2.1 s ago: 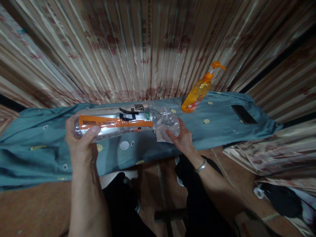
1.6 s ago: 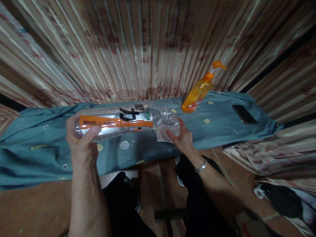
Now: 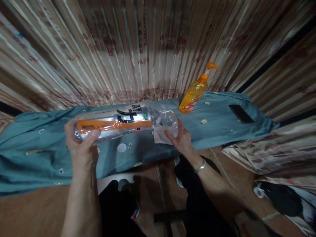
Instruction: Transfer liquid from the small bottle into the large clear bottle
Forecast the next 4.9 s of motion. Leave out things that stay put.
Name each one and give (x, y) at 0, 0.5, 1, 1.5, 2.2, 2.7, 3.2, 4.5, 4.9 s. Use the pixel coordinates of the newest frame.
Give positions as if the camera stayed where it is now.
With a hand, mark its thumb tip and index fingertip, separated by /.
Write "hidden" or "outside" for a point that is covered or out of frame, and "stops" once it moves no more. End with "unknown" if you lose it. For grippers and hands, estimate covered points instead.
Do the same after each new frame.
left hand: (100, 130)/(84, 121) (100, 131)/(84, 121) (99, 131)/(84, 120) (97, 132)/(82, 121) (98, 134)/(78, 120) stops

